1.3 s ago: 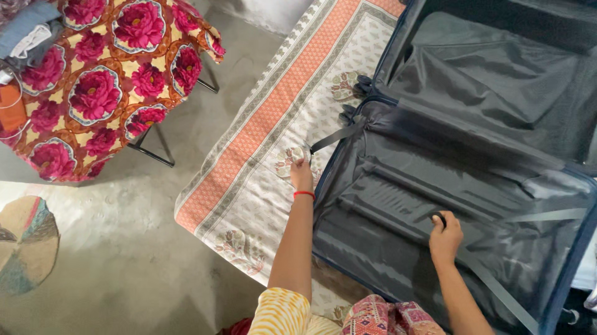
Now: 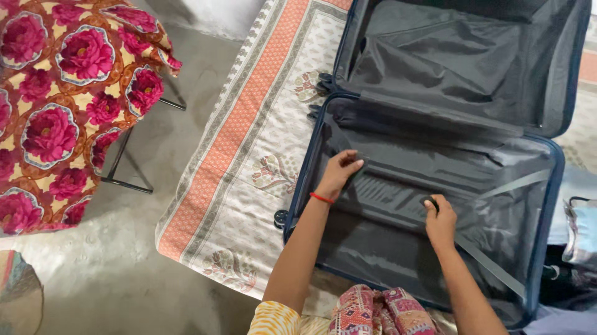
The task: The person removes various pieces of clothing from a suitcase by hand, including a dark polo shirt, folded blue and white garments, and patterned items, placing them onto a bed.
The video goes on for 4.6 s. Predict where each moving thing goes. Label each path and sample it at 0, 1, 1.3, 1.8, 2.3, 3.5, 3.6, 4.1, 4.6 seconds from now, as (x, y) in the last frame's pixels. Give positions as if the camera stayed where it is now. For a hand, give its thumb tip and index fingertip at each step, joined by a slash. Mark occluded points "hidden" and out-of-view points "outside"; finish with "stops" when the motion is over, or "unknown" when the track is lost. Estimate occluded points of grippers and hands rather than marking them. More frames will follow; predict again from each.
navy blue suitcase with grey lining: (438, 130) (438, 130) (438, 130) (438, 130) (438, 130) (428, 138) (429, 139) (421, 138) (416, 136)
grey elastic buckle strap: (338, 163) (371, 190) (377, 190) (370, 181) (376, 183) (366, 180) stops
grey elastic buckle strap: (466, 221) (452, 214) (448, 213) (445, 214) (442, 215) (432, 203) stops
left hand: (362, 162)/(360, 153) (402, 200)/(406, 194) (400, 204)/(405, 199) (386, 193)/(388, 192) (397, 196)/(399, 195) (304, 203)/(294, 185) (294, 203)/(283, 185) (275, 200)/(272, 174) (320, 181)/(318, 161)
right hand: (429, 200)/(433, 198) (421, 198)/(418, 198) (412, 204)/(415, 199) (420, 195)/(417, 195) (422, 191)/(408, 201) (498, 251)/(518, 241) (497, 264)/(528, 253) (485, 271)/(505, 256) (496, 250)/(518, 236)

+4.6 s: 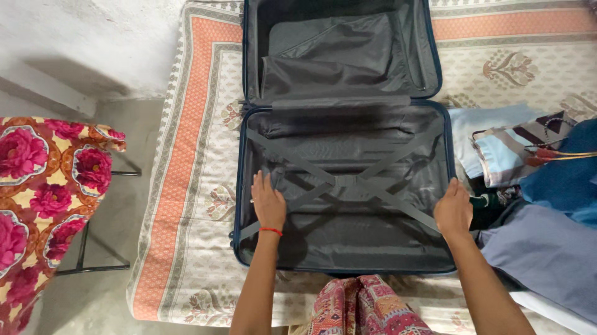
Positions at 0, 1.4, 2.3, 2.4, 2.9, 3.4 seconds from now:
navy blue suitcase with grey lining: (342, 126) (342, 118) (334, 120) (334, 120) (340, 105) (341, 105)
left hand: (275, 191)/(266, 174) (259, 87)/(235, 81) (247, 77)/(234, 79) (246, 77)/(234, 78) (233, 76)/(232, 73) (241, 82)/(234, 82)
right hand: (444, 197)/(455, 178) (425, 83)/(439, 63) (428, 81)/(426, 75) (428, 82)/(425, 76) (436, 69)/(442, 59) (434, 64)/(436, 52)

